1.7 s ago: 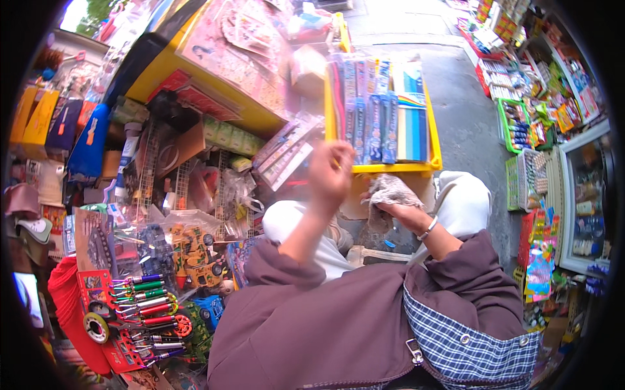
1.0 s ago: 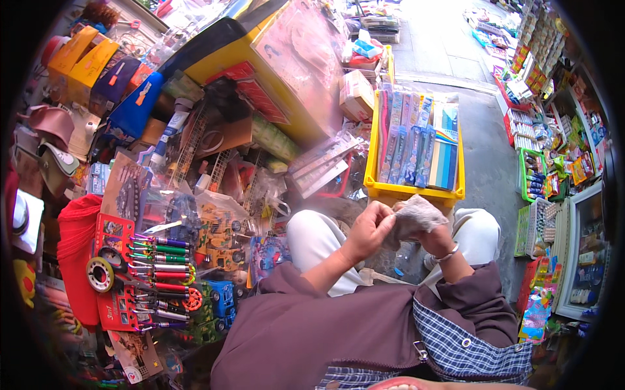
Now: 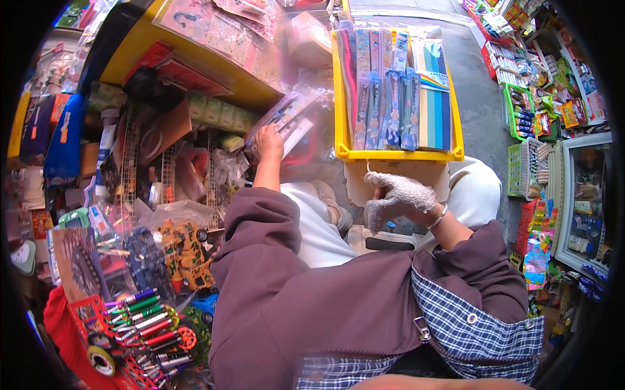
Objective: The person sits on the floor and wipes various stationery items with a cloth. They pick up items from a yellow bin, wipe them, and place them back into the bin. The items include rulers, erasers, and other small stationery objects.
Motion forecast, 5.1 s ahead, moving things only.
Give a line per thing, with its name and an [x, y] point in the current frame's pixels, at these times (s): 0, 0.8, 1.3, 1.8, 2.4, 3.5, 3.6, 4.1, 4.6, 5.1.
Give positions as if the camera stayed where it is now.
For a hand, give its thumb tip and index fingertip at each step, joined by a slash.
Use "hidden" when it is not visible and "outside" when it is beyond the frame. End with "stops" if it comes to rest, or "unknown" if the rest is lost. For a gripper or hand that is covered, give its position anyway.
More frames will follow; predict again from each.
grey-beige wiping cloth: [398, 198] [393, 187] [439, 171] [455, 167] [479, 154] [433, 177] [441, 171] [477, 157] [453, 167] [466, 160]
long narrow pink patterned packet: [290, 117] [268, 124] [421, 203] [447, 188] [443, 185] [466, 153] [461, 155] [461, 188] [464, 156] [457, 181]
left hand: [278, 133]/[275, 126] [265, 145]/[277, 143] [386, 218]/[395, 220] [402, 215]/[409, 216] [397, 215]/[398, 207] [426, 195]/[422, 185] [420, 197]/[415, 182] [418, 216]/[422, 192] [419, 194]/[420, 195] [413, 205]/[422, 208]
right hand: [373, 203]/[369, 191] [382, 185]/[367, 173] [431, 160]/[418, 142] [443, 160]/[435, 143] [486, 144]/[457, 132] [432, 164]/[421, 138] [450, 156]/[436, 133] [487, 146]/[480, 123] [463, 155]/[448, 130] [473, 147]/[452, 129]

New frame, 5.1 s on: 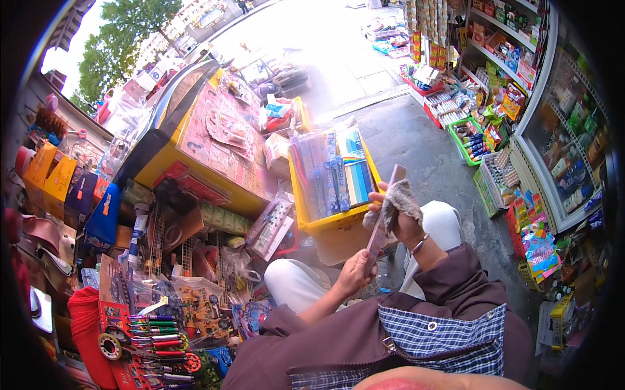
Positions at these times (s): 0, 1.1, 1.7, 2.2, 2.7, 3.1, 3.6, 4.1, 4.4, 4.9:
grey-beige wiping cloth: [397, 203] [366, 248] [359, 247] [375, 225] [383, 213] [407, 195] [370, 229] [357, 248] [353, 255] [357, 259]
long narrow pink patterned packet: [384, 218] [306, 217] [323, 231] [342, 240] [360, 245] [377, 229] [369, 200] [328, 224] [302, 213] [298, 180]
left hand: [365, 252]/[379, 254] [281, 199]/[297, 193] [309, 211]/[328, 207] [340, 222]/[353, 227] [364, 239]/[369, 243] [359, 256]/[360, 265] [359, 246]/[366, 248] [334, 237]/[346, 232] [296, 213]/[309, 207] [291, 172]/[294, 175]
right hand: [396, 190]/[380, 186] [359, 270]/[348, 265] [343, 255]/[336, 228] [364, 233]/[362, 211] [380, 207]/[366, 202] [413, 184]/[400, 180] [362, 226]/[356, 223] [349, 256]/[336, 246] [345, 267]/[336, 263] [351, 261]/[343, 257]

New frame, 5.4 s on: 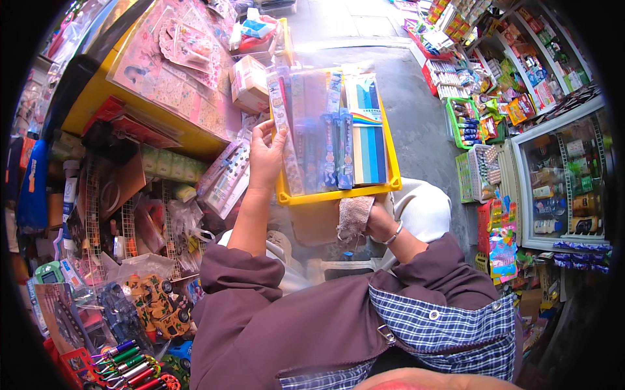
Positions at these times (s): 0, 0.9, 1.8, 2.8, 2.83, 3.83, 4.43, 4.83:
grey-beige wiping cloth: [353, 217] [366, 212] [356, 221] [353, 223] [354, 222] [355, 256] hidden hidden
long narrow pink patterned packet: [284, 132] [302, 127] [297, 128] [300, 134] [300, 134] hidden hidden hidden
clear pack of multicolored paper strips: [228, 175] [228, 175] [228, 175] [235, 162] [234, 159] [345, 184] [325, 197] [343, 233]
left hand: [284, 129]/[277, 122] [296, 144]/[293, 145] [311, 147]/[299, 119] [230, 183]/[226, 178] [229, 181]/[225, 177] [323, 200]/[328, 186] [335, 260]/[331, 261] [361, 273]/[357, 272]
right hand: [347, 208]/[340, 200] [377, 183]/[358, 192] [350, 211]/[344, 211] [347, 216]/[336, 208] [348, 215]/[336, 208] [345, 229]/[331, 207] [346, 246]/[337, 231] [344, 274]/[337, 265]

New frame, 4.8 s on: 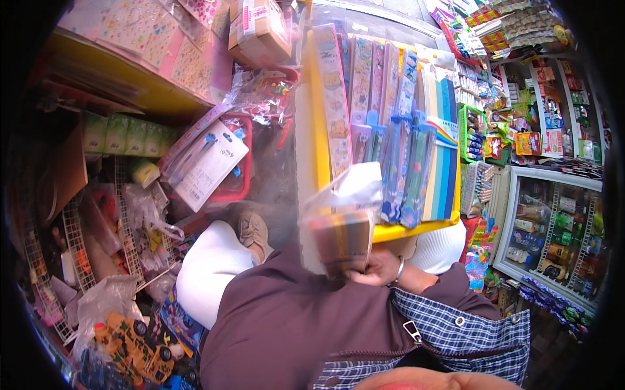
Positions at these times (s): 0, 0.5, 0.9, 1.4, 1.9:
clear pack of multicolored paper strips: [342, 224] [335, 222] [305, 197] [307, 208] [352, 170]
left hand: [328, 245]/[323, 244] [325, 246]/[319, 245] [285, 229]/[280, 226] [303, 208]/[309, 196] [322, 164]/[352, 149]
right hand: [350, 273]/[340, 263] [351, 278]/[338, 264] [340, 251]/[320, 234] [340, 243]/[318, 225] [374, 208]/[356, 193]

